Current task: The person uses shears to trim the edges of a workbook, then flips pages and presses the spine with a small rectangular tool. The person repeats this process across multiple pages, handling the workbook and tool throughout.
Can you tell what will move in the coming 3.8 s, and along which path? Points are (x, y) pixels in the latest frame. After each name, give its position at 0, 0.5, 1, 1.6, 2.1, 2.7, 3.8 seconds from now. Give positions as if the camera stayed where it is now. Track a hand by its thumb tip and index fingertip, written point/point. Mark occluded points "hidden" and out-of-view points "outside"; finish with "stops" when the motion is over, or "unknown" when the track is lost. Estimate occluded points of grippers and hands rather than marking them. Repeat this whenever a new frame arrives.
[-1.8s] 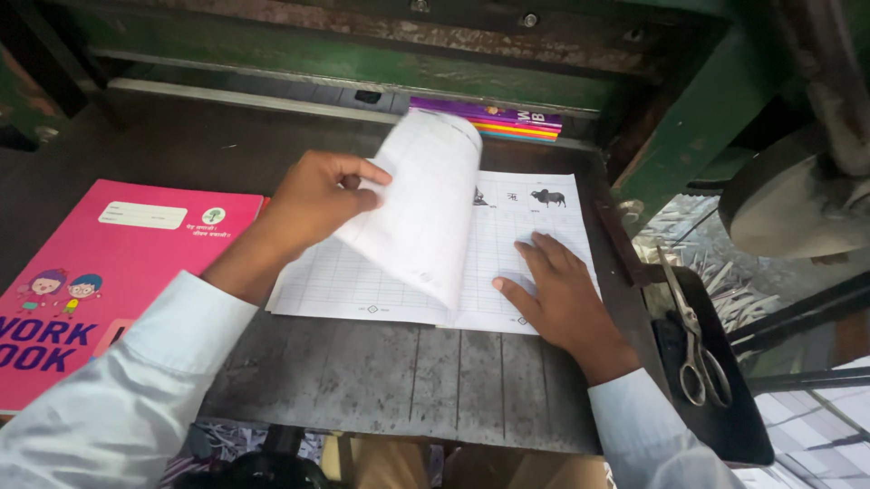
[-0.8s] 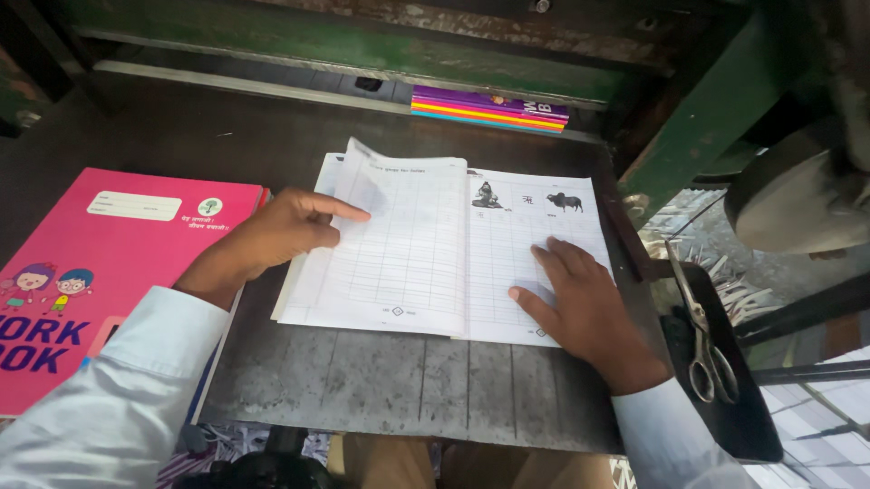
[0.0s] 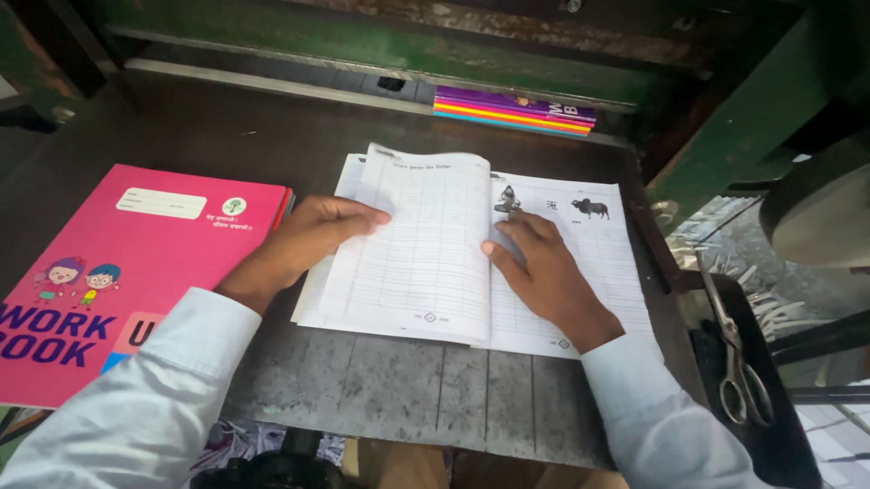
small dark brown rectangular tool: (654, 246) (654, 246) (654, 246) (654, 246) (648, 230) (636, 204) (489, 241)
left hand: (371, 228)/(386, 224) (364, 237)/(377, 229) (372, 228)/(376, 209) stops
right hand: (490, 251)/(502, 228) (493, 258)/(503, 231) (482, 267)/(501, 230) (570, 222)/(586, 194) (657, 250)/(671, 225) (639, 225)/(646, 191) (518, 270)/(486, 248)

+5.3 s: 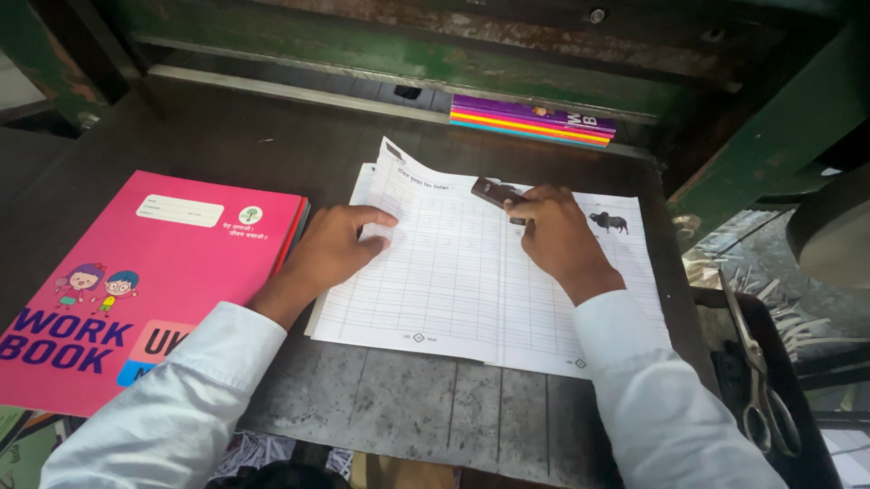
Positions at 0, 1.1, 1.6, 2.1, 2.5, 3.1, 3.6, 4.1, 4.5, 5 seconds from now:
small dark brown rectangular tool: (510, 201) (507, 216) (507, 237) (505, 256) (506, 273) (503, 299) (500, 325) (498, 357) (505, 345) (587, 251)
right hand: (532, 224)/(505, 206) (534, 236)/(514, 212) (538, 256)/(518, 224) (538, 278)/(517, 249) (537, 291)/(514, 263) (538, 316)/(509, 287) (544, 343)/(507, 314) (546, 372)/(506, 345) (543, 356)/(505, 334) (610, 278)/(597, 252)

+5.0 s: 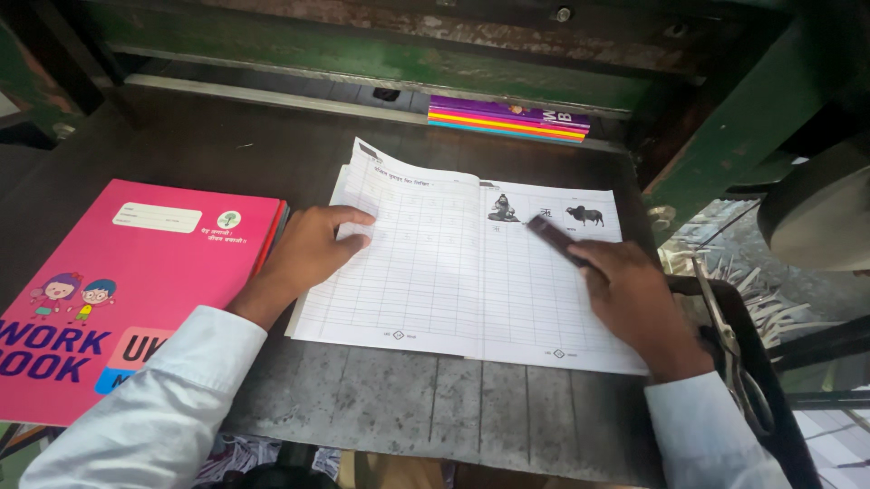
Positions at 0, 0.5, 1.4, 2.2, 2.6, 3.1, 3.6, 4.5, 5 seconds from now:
small dark brown rectangular tool: (564, 244) (642, 247) (624, 242) stops
left hand: (364, 240)/(369, 221) (362, 240)/(368, 220) (364, 237)/(368, 218) (362, 239)/(369, 220) (362, 241)/(367, 223) (364, 238)/(371, 222) (363, 243)/(373, 227) (373, 249)/(381, 238) (379, 213)/(376, 222)
right hand: (590, 270)/(576, 246) (639, 258)/(642, 243) (611, 266)/(630, 242) (623, 262)/(629, 252) (626, 250)/(643, 246) (622, 259)/(633, 223) (622, 258)/(608, 249) (583, 202)/(557, 195) (484, 209)/(459, 210)

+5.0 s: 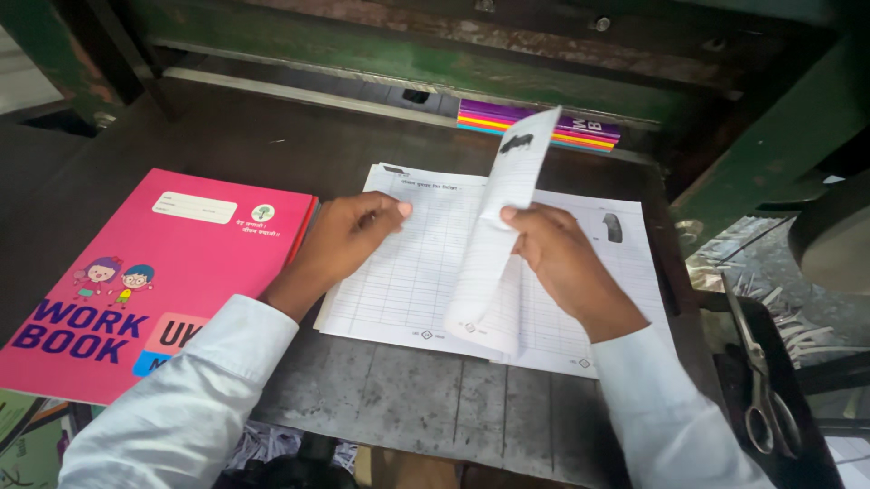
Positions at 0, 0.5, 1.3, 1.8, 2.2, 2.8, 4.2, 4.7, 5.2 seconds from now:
small dark brown rectangular tool: (667, 269) (667, 269) (667, 269) (667, 269) (667, 269) (667, 269) (635, 214) (502, 257) (493, 256)
left hand: (406, 213)/(402, 222) (403, 197)/(410, 237) (388, 234)/(398, 188) (393, 230)/(400, 217) (378, 236)/(391, 227) stops
right hand: (512, 214)/(486, 214) (457, 228)/(441, 250) (533, 248)/(524, 227) (510, 256)/(510, 234) (505, 258)/(509, 239) (516, 249)/(521, 229) (634, 232)/(632, 210) (522, 271)/(501, 256) (521, 268)/(497, 256)

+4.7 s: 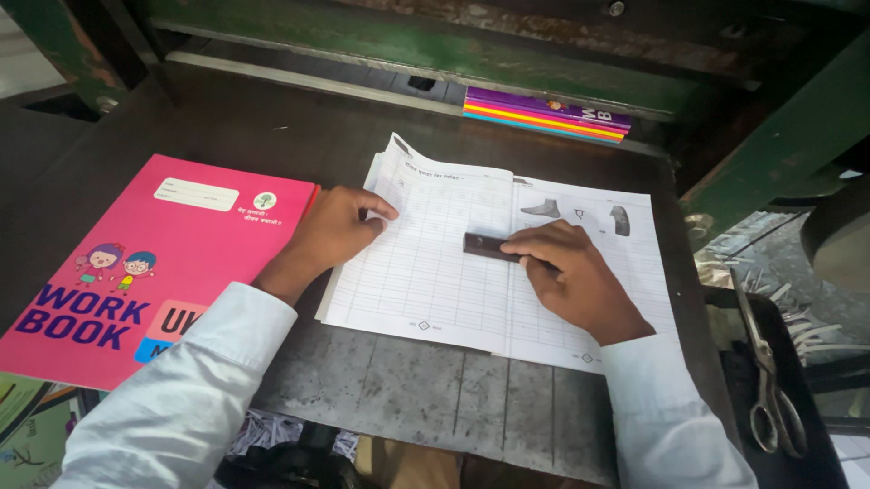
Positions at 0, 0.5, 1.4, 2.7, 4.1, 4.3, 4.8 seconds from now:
small dark brown rectangular tool: (506, 250) (502, 249) (499, 217) (497, 190) (503, 202) (503, 213) (501, 234)
right hand: (526, 264)/(505, 248) (525, 260)/(501, 248) (521, 229)/(500, 219) (516, 196)/(500, 189) (520, 215)/(503, 202) (521, 226)/(502, 211) (523, 249)/(501, 231)

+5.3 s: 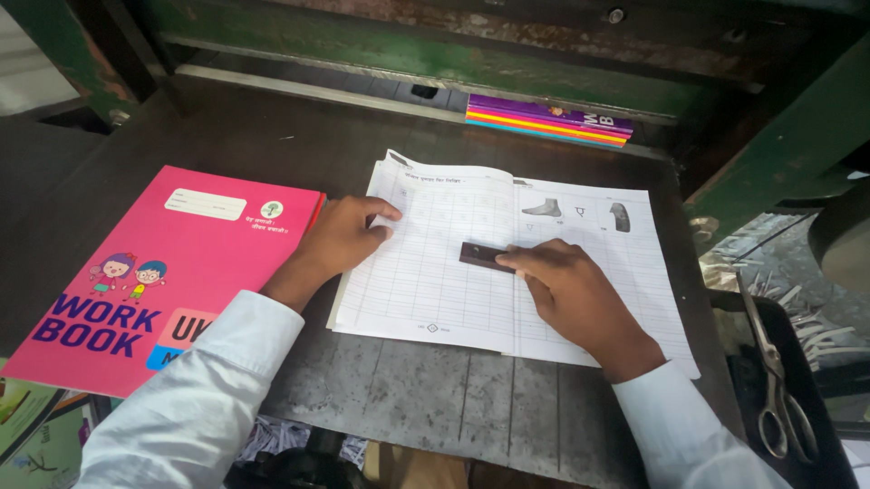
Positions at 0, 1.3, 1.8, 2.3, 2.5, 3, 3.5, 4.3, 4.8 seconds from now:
small dark brown rectangular tool: (502, 259) (487, 334) (486, 355) (548, 276) (622, 251) (674, 255) (675, 247) hidden hidden
right hand: (524, 276)/(501, 259) (526, 356)/(493, 331) (523, 378)/(495, 353) (572, 297)/(555, 276) (635, 271)/(625, 249) (675, 272)/(678, 263) (650, 275)/(667, 263) (672, 267)/(682, 267) (662, 277)/(685, 249)

